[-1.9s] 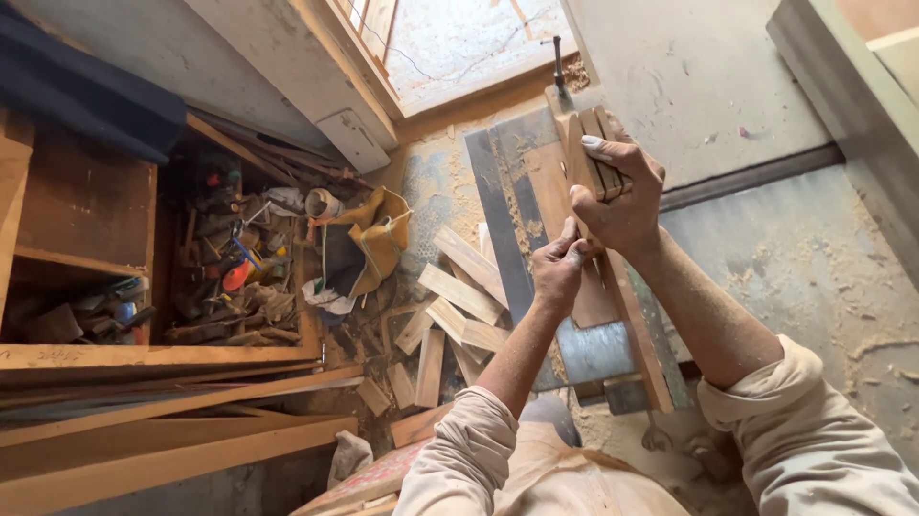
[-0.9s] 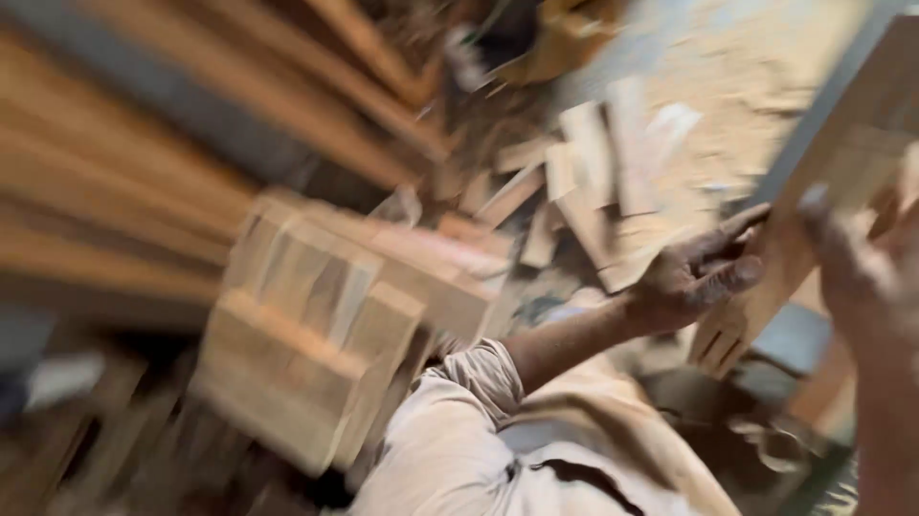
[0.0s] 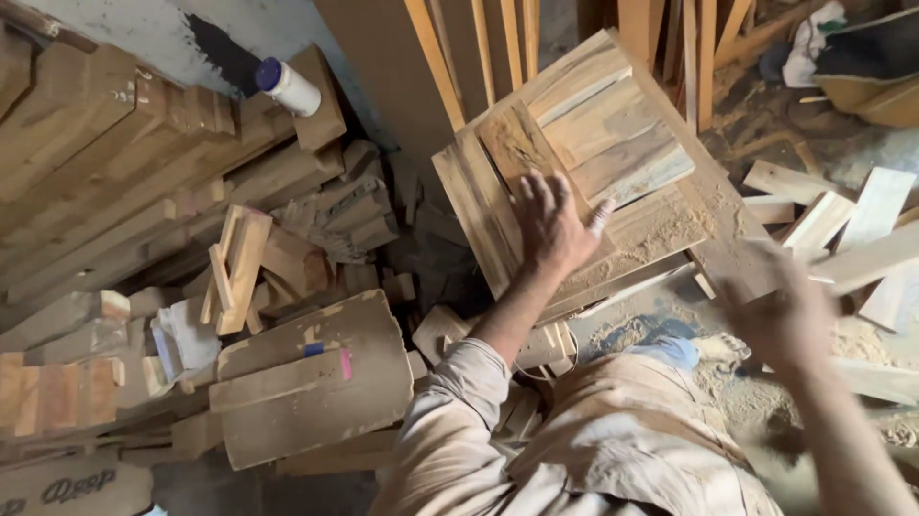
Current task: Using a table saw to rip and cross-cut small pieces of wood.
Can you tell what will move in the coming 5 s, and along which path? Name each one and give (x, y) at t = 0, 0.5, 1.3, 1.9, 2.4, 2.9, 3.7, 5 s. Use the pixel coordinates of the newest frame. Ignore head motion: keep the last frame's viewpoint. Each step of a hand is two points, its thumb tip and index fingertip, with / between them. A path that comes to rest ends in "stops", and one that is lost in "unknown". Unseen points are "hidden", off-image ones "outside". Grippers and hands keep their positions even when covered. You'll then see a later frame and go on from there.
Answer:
short slotted wooden board: (862, 265) outside stops
short dark-grained wooden board: (534, 169) (574, 223) outside outside outside outside outside outside
left hand: (603, 202)/(549, 169) (575, 246)/(569, 221) outside outside outside outside outside outside
right hand: (717, 290)/(753, 248) (616, 301)/(631, 227) outside outside outside outside outside outside

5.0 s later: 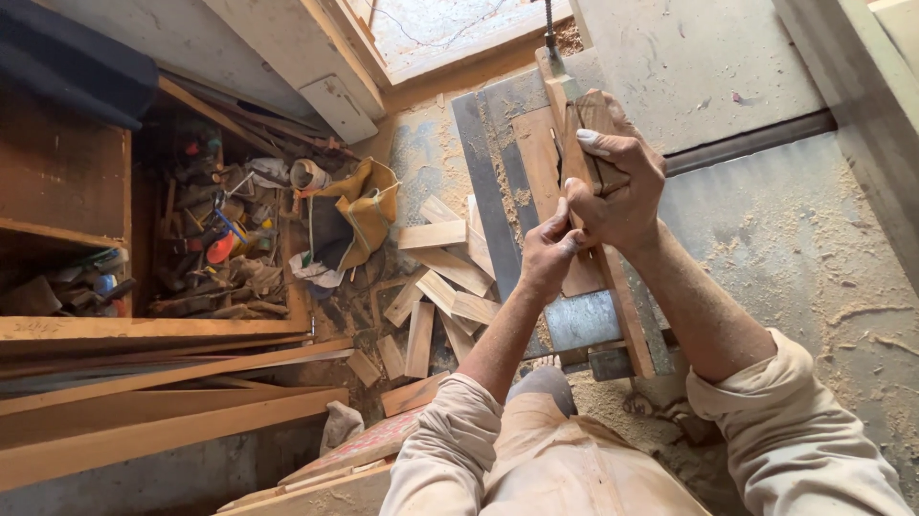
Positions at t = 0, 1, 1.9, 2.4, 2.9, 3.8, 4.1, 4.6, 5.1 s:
short dark-grained wooden board: (589, 161) (583, 131) (552, 38) (654, 254) (641, 233) (613, 195) (613, 189) (609, 177) (608, 164)
left hand: (584, 232)/(569, 199) (579, 203)/(561, 177) (556, 107)/(532, 76) (622, 271)/(674, 288) (617, 304)/(594, 263) (603, 263)/(606, 247) (600, 257)/(606, 244) (596, 249)/(594, 227) (596, 239)/(591, 215)
right hand: (579, 177)/(591, 138) (571, 144)/(585, 105) (544, 29)/outside (679, 208)/(653, 128) (629, 258)/(669, 182) (609, 217)/(624, 174) (606, 208)/(620, 164) (597, 199)/(609, 152) (595, 188)/(610, 140)

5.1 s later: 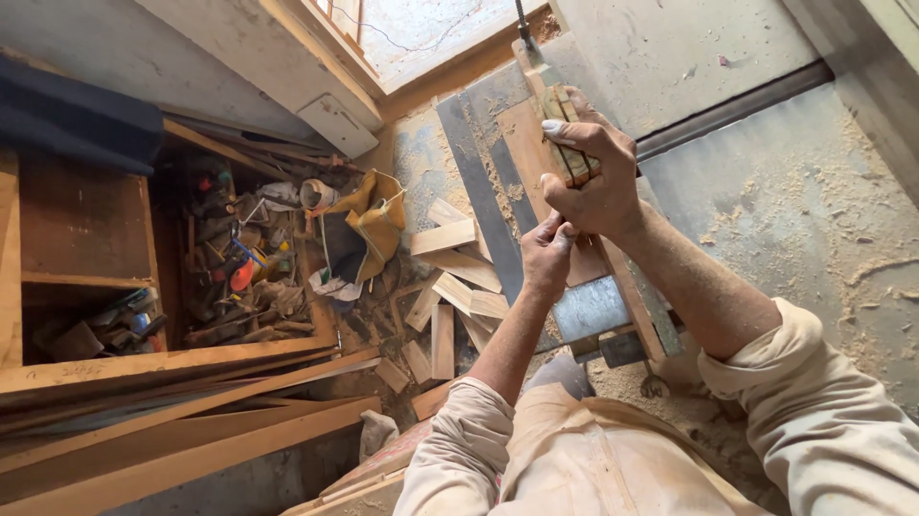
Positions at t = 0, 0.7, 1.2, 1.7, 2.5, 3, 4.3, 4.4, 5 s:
short dark-grained wooden board: (569, 146) (570, 95) (543, 15) (435, 306) hidden hidden (399, 248) stops
short light-brown wooden board: hidden hidden hidden outside outside outside (595, 252) (595, 252) (585, 234)
left hand: (574, 220)/(569, 197) (568, 171)/(563, 151) (527, 97)/(485, 54) (452, 368)/(444, 345) outside (430, 486)/(430, 442) (597, 291)/(584, 254) (595, 289)/(586, 252) (581, 270)/(586, 257)
right hand: (551, 172)/(554, 124) (548, 106)/(551, 57) (522, 2)/outside (443, 388)/(415, 330) (522, 322)/(519, 311) outside (576, 258)/(587, 217) (575, 254)/(580, 212) (562, 239)/(566, 195)

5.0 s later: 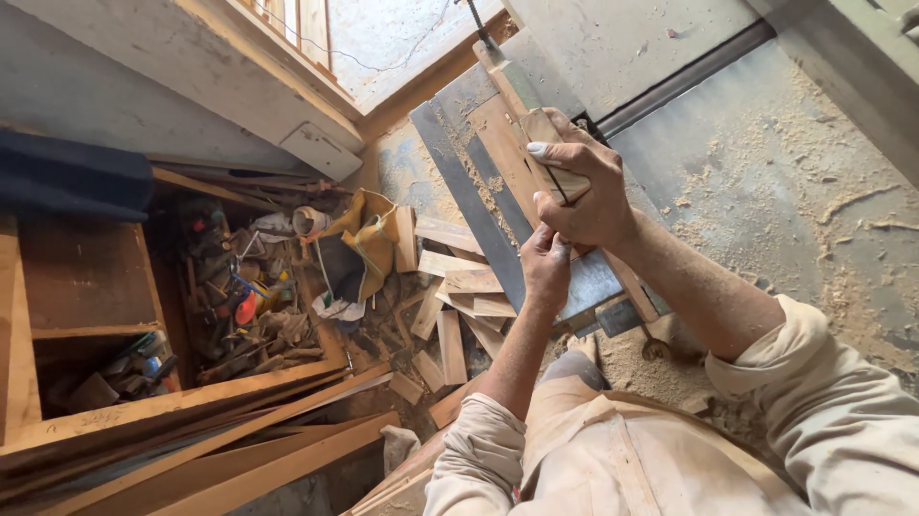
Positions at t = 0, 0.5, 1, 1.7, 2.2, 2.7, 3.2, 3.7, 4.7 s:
short light-brown wooden board: (557, 165) (548, 157) (552, 147) (525, 79) (583, 146) (605, 199) (589, 184) (555, 172) (556, 143)
left hand: (571, 227)/(575, 216) (563, 223)/(564, 207) (561, 212)/(543, 185) (529, 144)/(512, 128) (526, 176)/(437, 105) (585, 302)/(606, 289) (594, 247)/(583, 222) (571, 233)/(579, 229) (557, 213)/(547, 190)
right hand: (544, 191)/(540, 146) (535, 184)/(528, 140) (533, 170)/(529, 127) (497, 89)/(492, 46) (500, 132)/(499, 24) (583, 233)/(567, 140) (554, 217)/(560, 155) (552, 190)/(538, 156) (527, 158)/(516, 122)

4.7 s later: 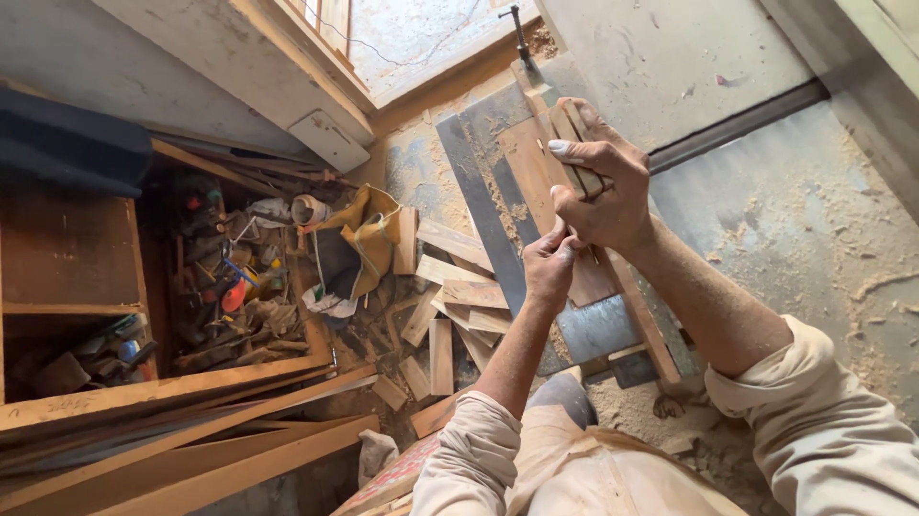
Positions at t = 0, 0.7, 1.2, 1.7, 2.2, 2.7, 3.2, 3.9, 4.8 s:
short light-brown wooden board: (577, 161) (567, 35) (676, 236) (589, 299) (439, 252) stops
short wooden board with a knot: hidden hidden outside outside outside (556, 389) (653, 197) (642, 179) (627, 162)
left hand: (578, 236)/(569, 211) (538, 110)/(509, 79) (553, 308)/(521, 293) outside outside (523, 384)/(526, 362) (637, 262)/(615, 235) (638, 243)/(611, 215) (622, 229)/(598, 201)
right hand: (565, 181)/(561, 143) (535, 35)/outside unknown

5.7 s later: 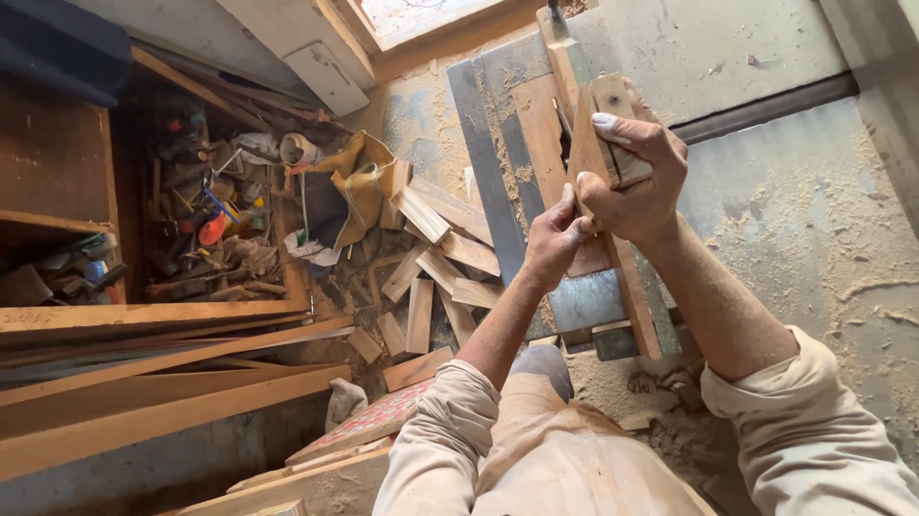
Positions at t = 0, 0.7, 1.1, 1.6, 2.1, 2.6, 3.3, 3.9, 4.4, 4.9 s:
short wooden board with a knot: (603, 143) (596, 136) (591, 132) (591, 116) (574, 58) (588, 31) (639, 211) (636, 189) (623, 165) (615, 153)
left hand: (592, 216)/(573, 185) (584, 208)/(570, 177) (585, 202)/(565, 174) (582, 187)/(563, 159) (569, 131)/(550, 111) (578, 119)/(500, 4) (610, 300)/(606, 258) (615, 253)/(591, 213) (606, 239)/(592, 200) (603, 226)/(587, 191)
right hand: (592, 172)/(608, 124) (585, 163)/(601, 113) (581, 158)/(596, 108) (577, 135)/(595, 83) (564, 63)/(578, 9) (584, 53)/outside (629, 236)/(652, 147) (608, 219)/(647, 162) (614, 199)/(634, 142) (607, 184)/(628, 128)

